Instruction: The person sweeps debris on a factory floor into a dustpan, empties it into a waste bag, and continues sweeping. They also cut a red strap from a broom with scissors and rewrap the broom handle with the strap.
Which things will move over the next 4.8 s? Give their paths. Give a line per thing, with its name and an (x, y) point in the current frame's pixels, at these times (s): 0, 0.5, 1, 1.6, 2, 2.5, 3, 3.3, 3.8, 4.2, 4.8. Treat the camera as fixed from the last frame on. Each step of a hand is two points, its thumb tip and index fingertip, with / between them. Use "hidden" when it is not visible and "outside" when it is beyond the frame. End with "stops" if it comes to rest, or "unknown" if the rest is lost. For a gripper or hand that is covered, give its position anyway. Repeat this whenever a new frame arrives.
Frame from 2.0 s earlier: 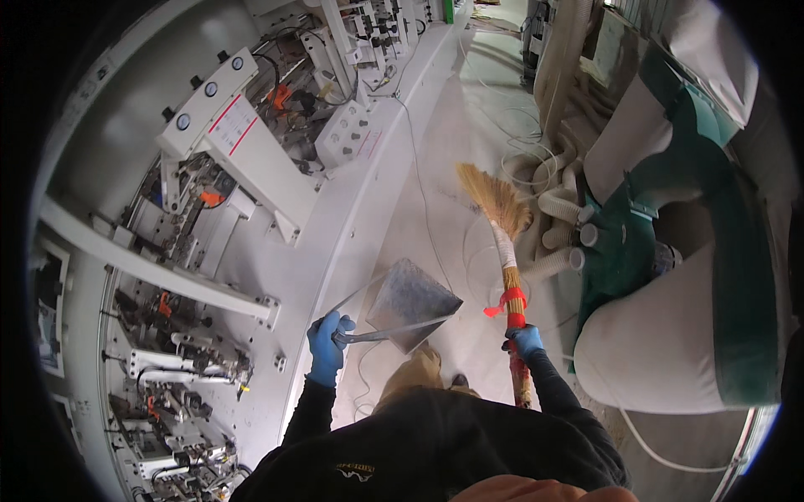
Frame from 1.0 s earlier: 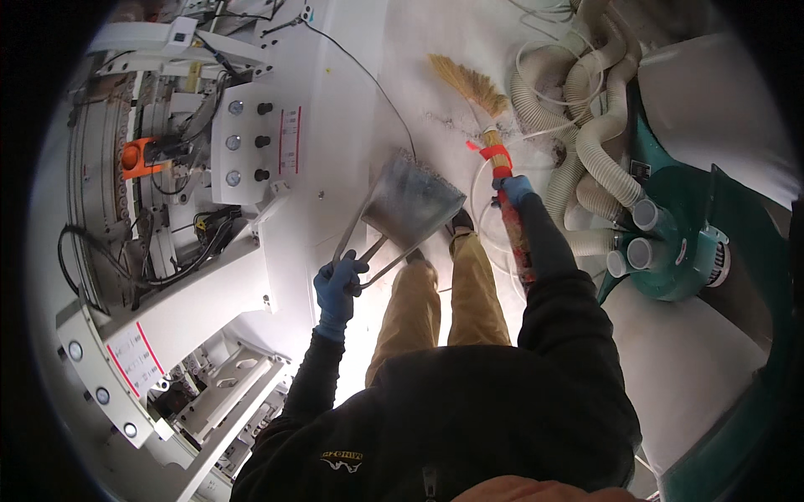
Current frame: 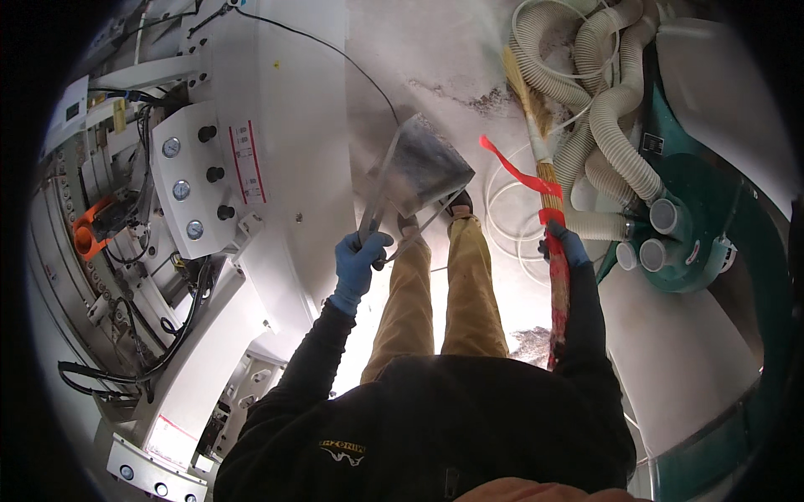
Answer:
straw broom with red-wrapped handle: (546, 173) (519, 168) (481, 139) (511, 141) (537, 166) (456, 203) (468, 183) (443, 194) (512, 106) outside (479, 50)
long-handled metal dustpan: (422, 166) (416, 155) (404, 159) (390, 169) (402, 160) (405, 163) (404, 162) (397, 173) (401, 126) (394, 95) (386, 113)
red strap: (534, 183) (514, 174) (475, 155) (533, 158) (540, 184) (456, 209) (468, 183) (439, 200) (515, 110) (501, 12) (489, 70)
left hand: (378, 236)/(385, 238) (385, 220)/(390, 222) (378, 218)/(390, 226) (375, 226)/(384, 233) (395, 209)/(401, 218) (405, 205)/(407, 213) (405, 207)/(408, 212) (391, 199)/(396, 206) (380, 200)/(388, 204) (374, 195)/(382, 191) (379, 215)/(387, 207)
right hand: (552, 222)/(548, 232) (516, 199)/(513, 212) (492, 193)/(497, 208) (535, 179)/(548, 174) (549, 214)/(553, 223) (487, 243)/(485, 261) (470, 211)/(469, 218) (468, 231)/(462, 248) (526, 140)/(517, 161) (516, 36)/(518, 46) (521, 90)/(532, 95)

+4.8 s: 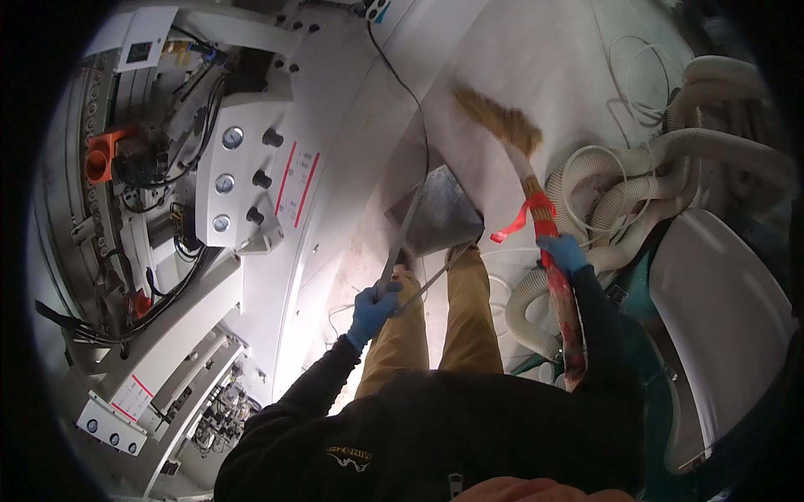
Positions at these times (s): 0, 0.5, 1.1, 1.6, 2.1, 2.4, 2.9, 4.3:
straw broom with red-wrapped handle: (531, 188) (495, 185) (569, 220) (536, 205) (504, 272) (524, 248) (470, 335) (424, 439)
long-handled metal dustpan: (435, 213) (421, 221) (427, 223) (459, 228) (457, 237) (473, 238) (460, 272) (461, 446)
red strap: (528, 210) (503, 184) (576, 238) (528, 208) (503, 280) (515, 254) (460, 343) (419, 440)
left hand: (391, 296)/(398, 289) (383, 301)/(390, 296) (392, 293)/(398, 293) (447, 253)/(448, 261) (454, 261)/(455, 268) (453, 255)/(451, 261) (433, 273)/(432, 270) (466, 453)/(457, 453)
right hand: (541, 243)/(545, 247) (526, 222)/(530, 217) (580, 275)/(585, 269) (525, 235)/(531, 239) (525, 315)/(518, 322) (518, 282)/(515, 291) (438, 382)/(436, 374) (402, 443)/(399, 439)

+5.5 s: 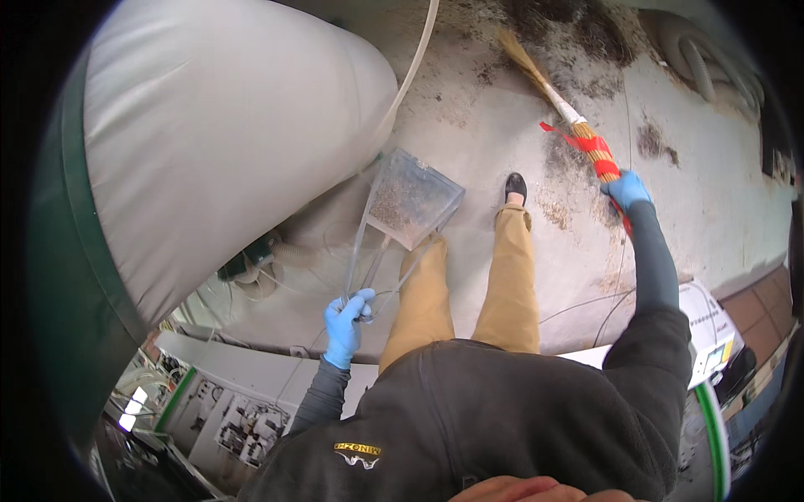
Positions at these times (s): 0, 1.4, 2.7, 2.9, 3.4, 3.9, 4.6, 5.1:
straw broom with red-wrapped handle: (583, 132) (443, 57) (522, 108) (536, 80) (471, 52) (590, 75) (588, 327) (563, 215)
long-handled metal dustpan: (412, 200) (458, 173) (456, 177) (456, 177) (469, 175) (491, 162) (512, 180) (505, 200)
red strap: (585, 143) (444, 59) (521, 112) (541, 83) (447, 50) (589, 75) (586, 312) (564, 209)
left hand: (358, 298)/(368, 293) (430, 306)/(434, 295) (434, 299)/(437, 289) (437, 296)/(440, 285) (447, 296)/(452, 288) (445, 274)/(450, 266) (421, 246)/(427, 240) (418, 239)/(422, 238)
right hand: (606, 186)/(611, 179) (470, 81)/(473, 89) (549, 135)/(551, 142) (569, 117)/(571, 130) (488, 62)/(489, 72) (621, 132)/(617, 143) (565, 359)/(565, 358) (550, 213)/(546, 214)

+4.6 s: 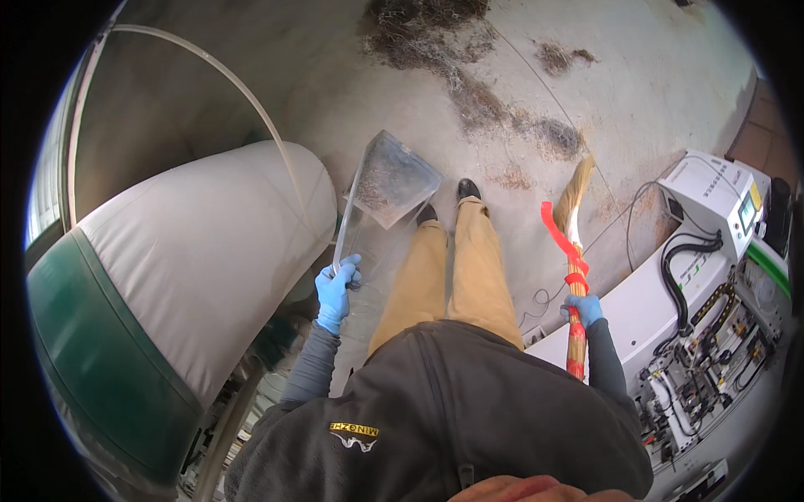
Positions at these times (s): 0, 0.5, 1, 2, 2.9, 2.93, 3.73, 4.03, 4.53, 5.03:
straw broom with red-wrapped handle: (575, 257) (487, 175) (527, 228) (518, 203) (585, 153) (578, 144) (651, 218) (643, 200) (615, 80) (633, 80)
long-handled metal dustpan: (392, 181) (414, 197) (437, 203) (411, 152) (521, 152) (523, 151) (542, 88) (570, 99) (569, 89) (516, 55)
red strap: (565, 245) (484, 170) (519, 203) (524, 189) (595, 141) (591, 133) (627, 198) (643, 196) (612, 72) (620, 77)
left hand: (349, 265)/(356, 259) (350, 262)/(358, 259) (354, 246)/(360, 248) (286, 202)/(295, 204) (392, 186)/(403, 188) (396, 185)/(406, 189) (438, 110)/(443, 111) (473, 103)/(478, 108) (473, 117)/(477, 119) (447, 119)/(449, 119)
right hand: (568, 299)/(570, 298) (472, 181)/(472, 184) (522, 270)/(518, 270) (511, 237)/(505, 239) (572, 163)/(569, 166) (569, 154)/(566, 158) (646, 231)/(640, 234) (637, 198)/(632, 201) (621, 99)/(613, 103) (627, 82)/(624, 86)

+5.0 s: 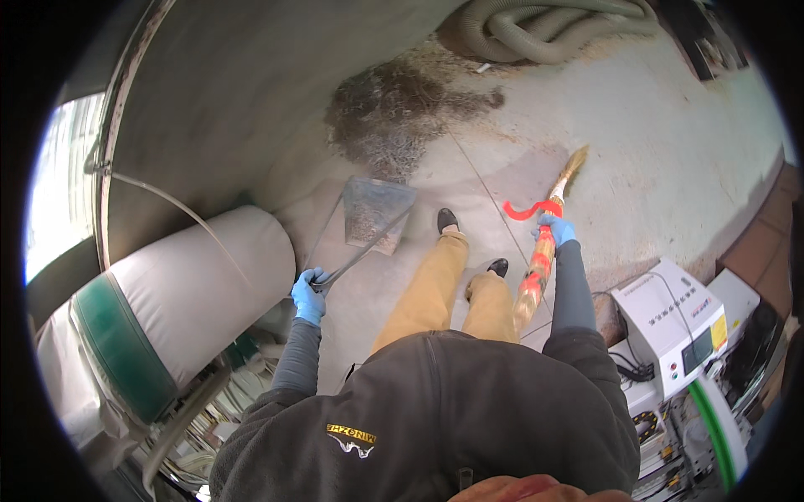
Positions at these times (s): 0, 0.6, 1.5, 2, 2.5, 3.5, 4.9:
straw broom with red-wrapped handle: (551, 213) (409, 127) (467, 92) (413, 109) (353, 157) (314, 52) (242, 12)
long-handled metal dustpan: (377, 215) (359, 197) (366, 208) (343, 205) (352, 247) (352, 247) hidden
red strap: (534, 210) (410, 128) (469, 102) (445, 125) (397, 188) (382, 2) outside
left hand: (311, 272)/(316, 269) (325, 260)/(329, 258) (355, 270)/(358, 269) (352, 222)/(352, 227) (355, 174)/(380, 188) (239, 103)/(245, 93) (194, 87)/(205, 74)
right hand: (539, 217)/(538, 219) (417, 148)/(422, 149) (498, 122)/(500, 112) (476, 158)/(475, 119) (455, 215)/(437, 138) (461, 52)/(439, 4) unknown

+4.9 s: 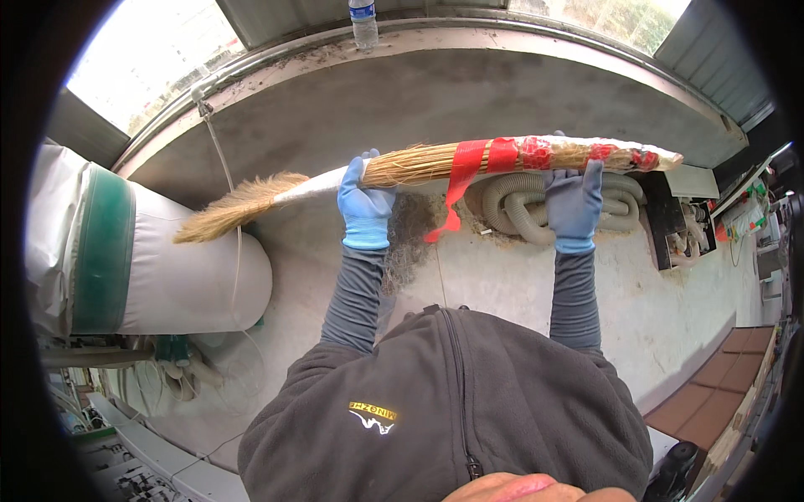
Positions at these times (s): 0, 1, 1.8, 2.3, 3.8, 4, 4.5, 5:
straw broom with red-wrapped handle: (421, 164) (437, 150) (576, 211) (586, 219) (713, 243) (732, 268) (752, 327) (768, 337)
red strap: (460, 179) (460, 185) (622, 267) (638, 252) (716, 267) (730, 291) (740, 346) (752, 352)
left hand: (357, 162)/(360, 157) (367, 139)/(379, 132) (557, 198)/(561, 192) (562, 227)/(590, 196) (709, 259)/(708, 245) (727, 279)/(728, 268) (748, 322)/(756, 319) (766, 328)/(773, 331)
right hand: (599, 161)/(579, 139) (550, 220)/(560, 203) (588, 243)/(601, 216) (604, 227)/(610, 201) (717, 288)/(712, 288) (728, 310)/(724, 311) (732, 362)/(728, 363) (742, 363)/(740, 364)

